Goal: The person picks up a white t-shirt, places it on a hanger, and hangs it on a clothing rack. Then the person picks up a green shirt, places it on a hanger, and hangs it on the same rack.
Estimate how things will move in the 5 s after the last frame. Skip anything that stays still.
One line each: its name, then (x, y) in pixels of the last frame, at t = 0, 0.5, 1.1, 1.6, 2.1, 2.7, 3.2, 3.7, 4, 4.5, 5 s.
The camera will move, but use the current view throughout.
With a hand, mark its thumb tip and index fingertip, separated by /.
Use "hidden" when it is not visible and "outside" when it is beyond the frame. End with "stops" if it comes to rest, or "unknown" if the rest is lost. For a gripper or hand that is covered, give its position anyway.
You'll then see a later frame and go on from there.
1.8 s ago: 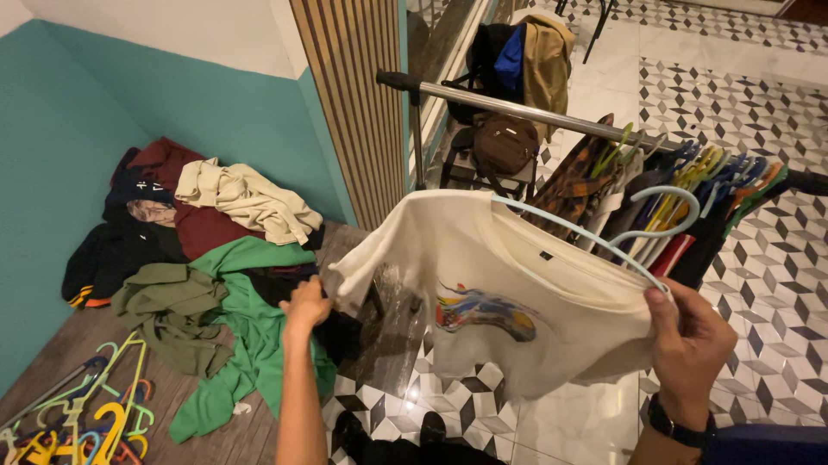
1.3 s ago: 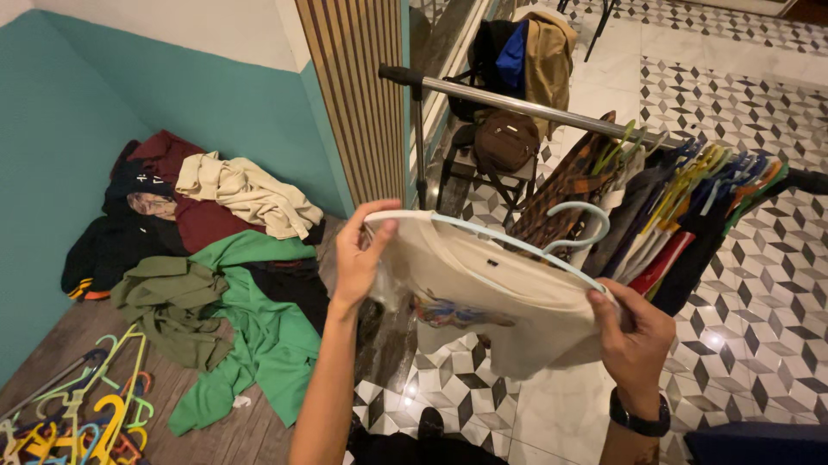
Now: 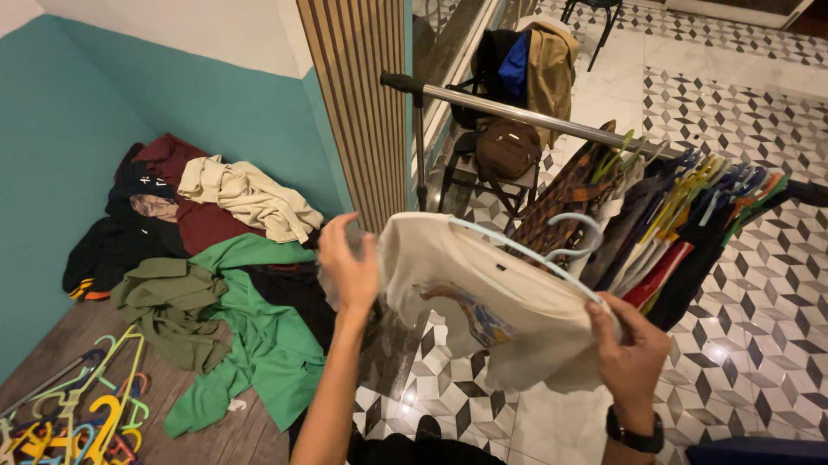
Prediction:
white printed t-shirt: (489, 305) (498, 297) (489, 220) (501, 192) (507, 181) (520, 176) (537, 173) (541, 183) (542, 183) (554, 160) (553, 154)
light blue plastic hanger: (533, 256) (518, 244) (517, 179) (525, 159) (535, 146) (552, 141) (568, 140) (576, 147) (575, 146) (580, 129) (582, 127)
left hand: (368, 236)/(352, 215) (434, 208)/(435, 200) (469, 144)/(471, 138) (495, 136)/(497, 126) (521, 125)/(525, 123) (539, 124)/(543, 116) (558, 122)/(565, 116) (571, 137)/(580, 131) (563, 146)/(569, 133) (548, 194)/(550, 179) (547, 201)/(544, 191)
right hand: (593, 305)/(599, 295) (569, 297)/(576, 287) (536, 254)/(543, 228) (522, 215)/(536, 199) (522, 207)/(537, 193) (538, 193)/(553, 177) (550, 185)/(565, 170) (554, 186)/(568, 174) (554, 188)/(567, 176) (553, 188)/(566, 171) (552, 196)/(564, 181)

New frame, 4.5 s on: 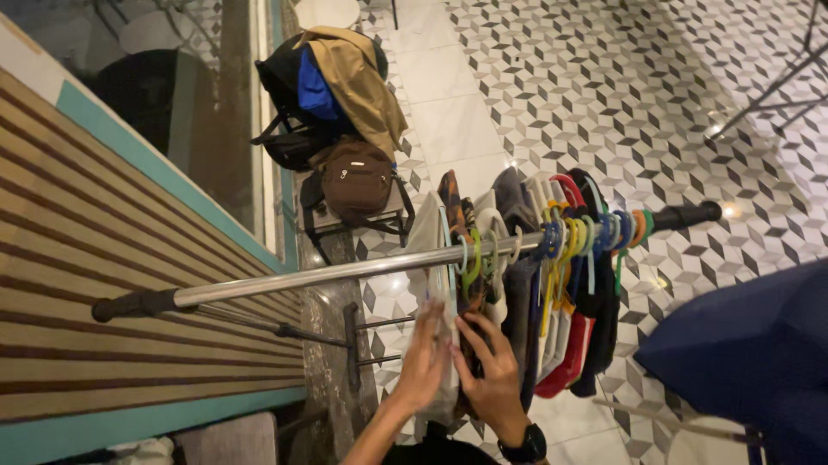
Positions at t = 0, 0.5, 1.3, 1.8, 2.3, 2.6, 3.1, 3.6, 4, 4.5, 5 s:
white printed t-shirt: (436, 304) (428, 287) (373, 408) outside outside hidden hidden hidden hidden hidden hidden
light blue plastic hanger: (450, 258) (450, 247) (415, 322) hidden hidden hidden hidden hidden hidden hidden hidden
left hand: (449, 336)/(439, 300) (453, 350)/(440, 318) outside outside outside outside outside outside outside outside outside
right hand: (454, 347)/(460, 319) (457, 348)/(462, 323) (430, 419)/(432, 388) outside outside outside outside outside outside outside outside

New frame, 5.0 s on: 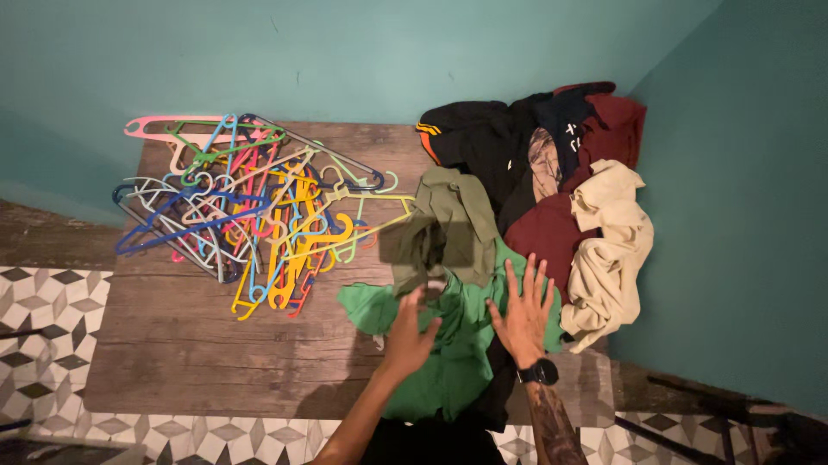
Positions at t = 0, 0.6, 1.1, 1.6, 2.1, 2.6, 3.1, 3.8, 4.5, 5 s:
olive green shirt: (446, 230) (438, 227) (441, 231) (426, 264) (413, 287) (342, 308) (264, 326) (298, 340) (341, 308) (328, 321)
left hand: (438, 319)/(421, 286) (501, 232)/(485, 197) (460, 238)/(459, 231) (408, 291)/(408, 294) (379, 300)/(379, 284) (267, 315)/(273, 289) (188, 332)/(200, 303) (191, 363)/(212, 340) (266, 409)/(244, 320) (270, 417)/(268, 322)
right hand: (490, 299)/(510, 259) (492, 289)/(508, 256) (495, 284)/(510, 255) (497, 290)/(509, 260) (496, 294)/(513, 261) (464, 310)/(507, 273) (422, 321)/(484, 285) (374, 322)/(377, 298) (335, 347)/(342, 315) (302, 362)/(302, 337)

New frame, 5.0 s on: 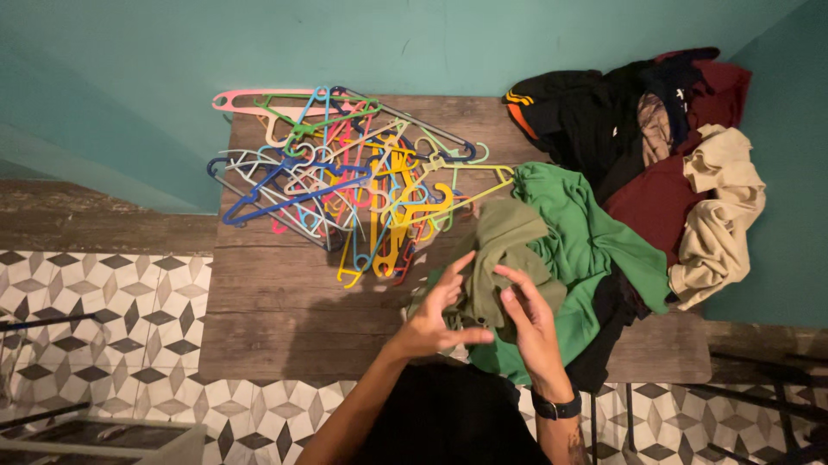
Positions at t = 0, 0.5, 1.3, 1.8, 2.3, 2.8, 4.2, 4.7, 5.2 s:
olive green shirt: (498, 269) (493, 274) (475, 282) (478, 276) (480, 278) (478, 275) (461, 269) stops
left hand: (484, 340)/(468, 259) (468, 285)/(469, 278) (444, 259)/(451, 253) (456, 254)/(440, 218) (424, 255)/(412, 242) (432, 248)/(442, 244) (451, 220)/(445, 216) (436, 229)/(432, 220) (434, 235)/(428, 227)
right hand: (505, 294)/(498, 274) (505, 302)/(503, 279) (521, 287)/(553, 260) (548, 259)/(539, 248) (551, 270)/(553, 255) (524, 286)/(547, 256) (473, 289)/(487, 276) (497, 281)/(503, 271) (487, 277)/(502, 275)

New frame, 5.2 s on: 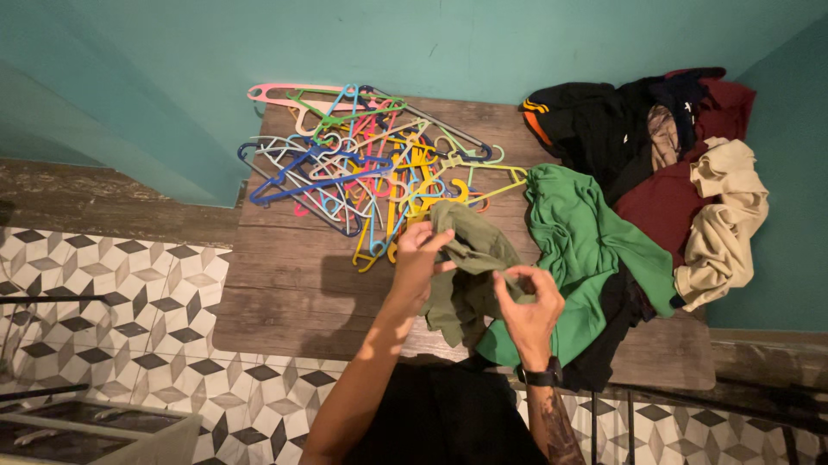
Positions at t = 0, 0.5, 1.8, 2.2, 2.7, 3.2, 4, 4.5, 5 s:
olive green shirt: (468, 269) (483, 268) (540, 310) (525, 310) (512, 308) (512, 294) (500, 292) stops
dark blue plastic hanger: (317, 172) (317, 172) (317, 172) (317, 172) (317, 172) (353, 190) (399, 199) (404, 202) (404, 191)
left hand: (448, 231)/(442, 224) (466, 251)/(463, 242) (499, 277)/(490, 269) (484, 276)/(478, 268) (393, 220)/(384, 227) (353, 231)/(345, 213) (379, 230)/(383, 213) (391, 228)/(391, 213) (387, 215)/(387, 204)
right hand: (499, 273)/(513, 272) (527, 262)/(538, 257) (598, 310)/(596, 289) (585, 302)/(594, 289) (571, 293)/(580, 285) (569, 285)/(581, 279) (556, 281)/(567, 274) stops

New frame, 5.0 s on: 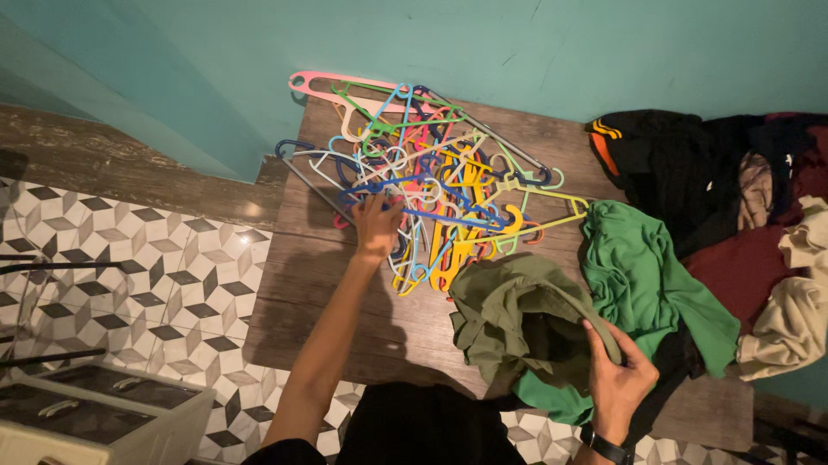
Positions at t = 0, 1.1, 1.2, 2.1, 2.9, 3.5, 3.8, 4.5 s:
dark blue plastic hanger: (427, 201) (420, 200) (420, 194) (418, 175) (402, 172) (456, 158) (494, 186) (647, 305)
left hand: (403, 216)/(404, 203) (411, 215)/(413, 207) (411, 207)/(414, 198) (396, 193)/(400, 183) (393, 188)/(393, 179) (427, 186)/(427, 179) (457, 222)/(459, 210) (485, 282)/(488, 266)
right hand: (592, 325)/(603, 319) (590, 323)/(600, 316) (589, 324)/(600, 317) (589, 325)/(600, 319) (585, 326)/(597, 319) (585, 326)/(597, 319) (589, 321)/(600, 316) (624, 325)/(638, 306)

